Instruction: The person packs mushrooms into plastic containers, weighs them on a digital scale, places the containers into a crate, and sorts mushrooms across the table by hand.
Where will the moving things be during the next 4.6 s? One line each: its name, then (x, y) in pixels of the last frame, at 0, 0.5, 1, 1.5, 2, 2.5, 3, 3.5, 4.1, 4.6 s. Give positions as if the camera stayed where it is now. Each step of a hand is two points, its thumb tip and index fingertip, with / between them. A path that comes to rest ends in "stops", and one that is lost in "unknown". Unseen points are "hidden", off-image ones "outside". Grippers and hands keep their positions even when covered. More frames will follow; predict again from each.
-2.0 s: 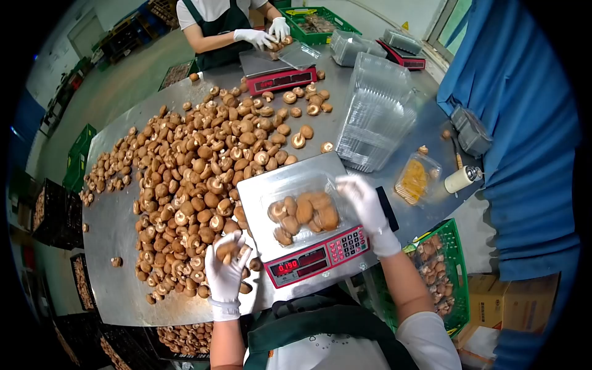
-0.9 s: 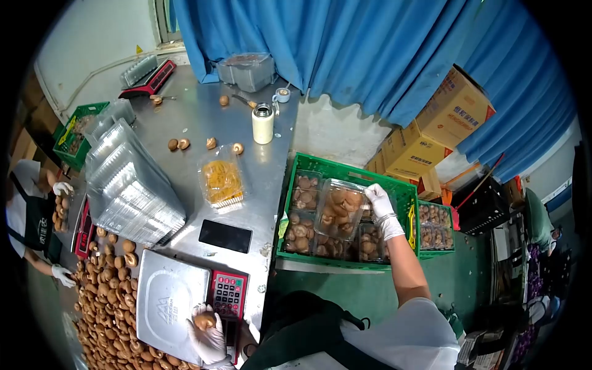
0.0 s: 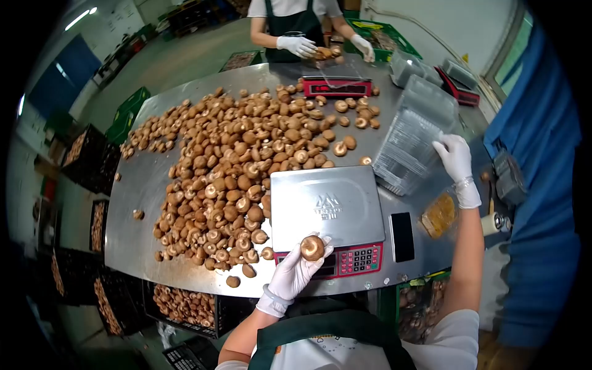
clear plastic clamshell container: hidden (346, 203) (306, 206) (291, 194) (312, 187) (325, 215) stops
brown mushroom: (313, 247) (282, 259) (229, 227) (180, 193) stops
handful of brown mushrooms: hidden hidden hidden hidden hidden (198, 193) (185, 227) (190, 242) (191, 247) (196, 253)
left hand: (297, 243)/(316, 233) (303, 264)/(302, 241) (290, 241)/(284, 208) (199, 239)/(200, 232) (192, 214)/(187, 201) (194, 193)/(198, 183) (173, 218)/(187, 213) (174, 227)/(199, 228) (176, 230)/(199, 230) (181, 234)/(209, 239)
right hand: (436, 143)/(441, 144) (374, 214)/(377, 210) (305, 239)/(299, 218) (208, 225)/(206, 212) (291, 214)/(305, 200) (210, 191)/(208, 173) (193, 204)/(197, 194) (218, 204)/(219, 184) (214, 231)/(219, 211) (193, 255)/(190, 233)

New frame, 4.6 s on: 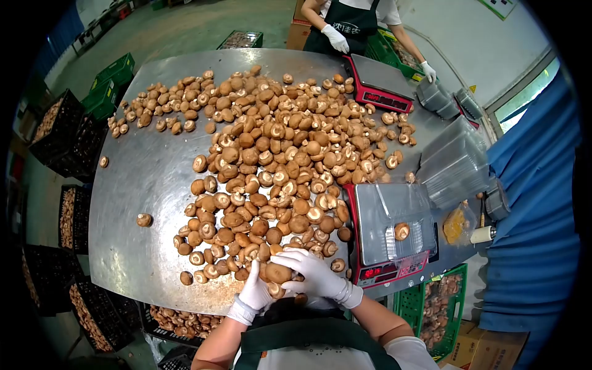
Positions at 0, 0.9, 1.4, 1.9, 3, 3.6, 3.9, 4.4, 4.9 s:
handful of brown mushrooms: (276, 277) (259, 268) (350, 250) (425, 240) hidden hidden hidden hidden hidden
handful of brown mushrooms: hidden (316, 224) (373, 234) (429, 231) hidden hidden hidden hidden hidden
brown mushroom: (144, 220) (144, 220) (144, 220) (144, 220) (144, 220) (144, 220) (144, 221) (158, 222) (201, 247)
handful of brown mushrooms: hidden hidden hidden hidden (271, 252) (301, 252) (285, 257) (256, 265) (225, 272)
left hand: (254, 258)/(284, 258) (224, 257)/(257, 246) (330, 235)/(350, 228) (424, 240)/(424, 227) (194, 246)/(187, 237) (150, 281)/(151, 268) (140, 226)/(125, 215) (139, 223)/(156, 216) (205, 263)/(179, 227)
right hand: (284, 284)/(276, 257) (336, 226)/(313, 204) (393, 228)/(376, 209) (440, 227)/(429, 221) (272, 263)/(274, 238) (309, 232)/(296, 241) (226, 225)/(217, 209) (233, 225)/(228, 208) (218, 243)/(202, 248)

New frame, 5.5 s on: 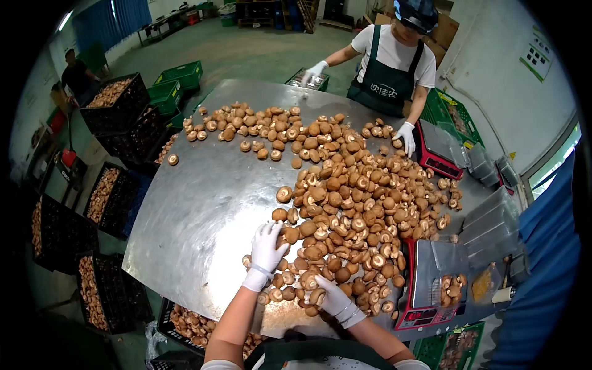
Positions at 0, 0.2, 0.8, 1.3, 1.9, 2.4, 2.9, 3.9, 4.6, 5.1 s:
handful of brown mushrooms: (313, 290) (313, 290) (317, 296) (359, 307) (467, 291) hidden hidden hidden hidden hidden
handful of brown mushrooms: hidden hidden (276, 233) (337, 262) (457, 286) hidden hidden hidden hidden hidden
left hand: (287, 245)/(280, 223) (294, 240)/(289, 221) (289, 255)/(288, 239) (321, 247)/(343, 255) (456, 291)/(458, 276) (422, 303)/(423, 297) (430, 298)/(429, 288) (333, 330)/(321, 319) (391, 284)/(389, 280) (405, 267)/(405, 255)
right hand: (317, 276)/(308, 277) (317, 283)/(309, 279) (326, 286)/(312, 277) (371, 299)/(358, 288) (475, 284)/(471, 276) (485, 268)/(483, 258) (476, 286)/(477, 277) (488, 278)/(493, 262) (479, 270)/(480, 259) (455, 304)/(462, 292)

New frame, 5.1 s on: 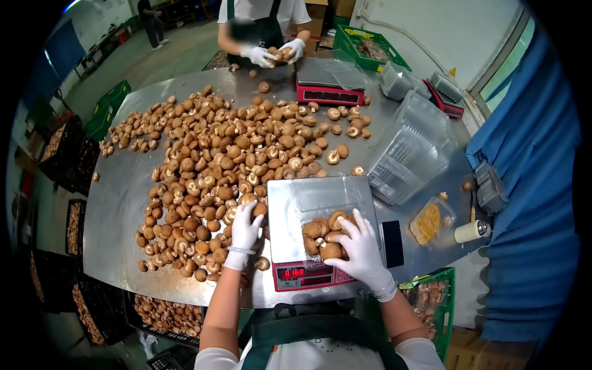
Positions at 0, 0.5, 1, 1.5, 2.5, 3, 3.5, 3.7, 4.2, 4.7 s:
clear plastic clamshell container: (328, 228) (328, 228) (328, 228) (328, 228) (328, 228) (326, 226) (447, 315) (435, 328) hidden hidden
brown mushroom: (258, 209) (276, 222) hidden hidden hidden hidden hidden hidden hidden hidden
brown mushroom: hidden hidden (382, 239) (395, 237) hidden hidden hidden hidden hidden hidden
brown mushroom: hidden hidden hidden hidden hidden hidden hidden hidden (358, 279) (282, 282)
left hand: (260, 216)/(255, 202) (268, 228)/(275, 218) (327, 268)/(331, 248) (289, 254)/(282, 234) (302, 263)/(303, 249) (309, 263)/(310, 252) (383, 290)/(381, 283) (357, 278)/(361, 280) (369, 269)/(375, 266) (274, 286)/(287, 263)
right hand: (329, 259)/(337, 240) (329, 257)/(335, 248) (382, 239)/(390, 228) (392, 232)/(391, 221) (378, 192)/(373, 178) (357, 240)/(353, 242) (457, 326)/(455, 327) (446, 335)/(445, 336) (407, 260)/(412, 243) (429, 160)/(432, 162)

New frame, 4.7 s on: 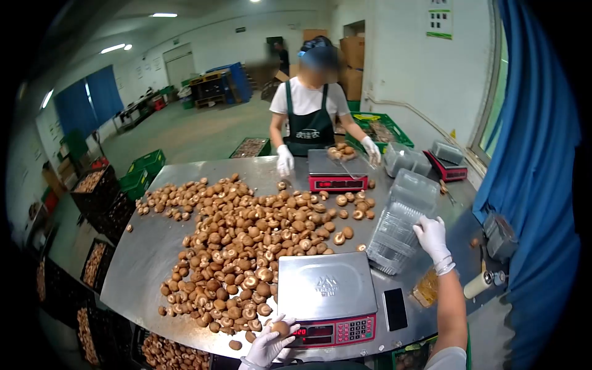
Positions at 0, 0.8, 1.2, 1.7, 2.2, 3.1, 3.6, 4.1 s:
clear plastic clamshell container: hidden (329, 290) (316, 300) stops
brown mushroom: (280, 329) (301, 318) (310, 313) stops
left hand: (270, 327)/(285, 314) (313, 304)/(312, 284) (239, 320)/(234, 307) (170, 297)/(167, 293) (147, 321)/(141, 313) (180, 298)/(173, 284) (179, 323)/(170, 308) (176, 326)/(170, 312)
right hand: (414, 227)/(418, 228) (337, 323)/(340, 318) (335, 317)/(333, 305) (242, 313)/(241, 305) (237, 335)/(245, 306) (189, 306)/(187, 282) (205, 321)/(200, 302) (202, 311)/(199, 303)

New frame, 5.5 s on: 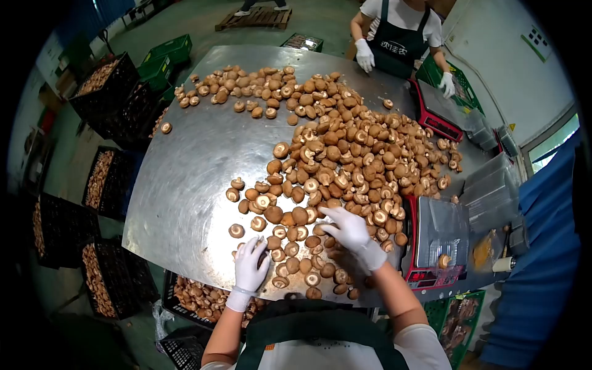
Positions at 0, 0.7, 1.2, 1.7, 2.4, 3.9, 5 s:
handful of brown mushrooms: hidden (317, 233) (329, 233) hidden hidden (444, 254) (452, 265)
brown mushroom: hidden hidden hidden (248, 253) (208, 253) hidden hidden
left hand: (269, 259)/(264, 244) (276, 226)/(278, 204) (193, 277)/(200, 272) (252, 263)/(250, 248) (196, 255)/(213, 250) (299, 283)/(297, 267) (301, 263)/(312, 254)
right hand: (321, 228)/(324, 209) (322, 221)/(308, 216) (340, 216)/(325, 210) (275, 248)/(271, 232) (253, 255)/(258, 246) (451, 248)/(456, 240) (323, 277)/(316, 256)

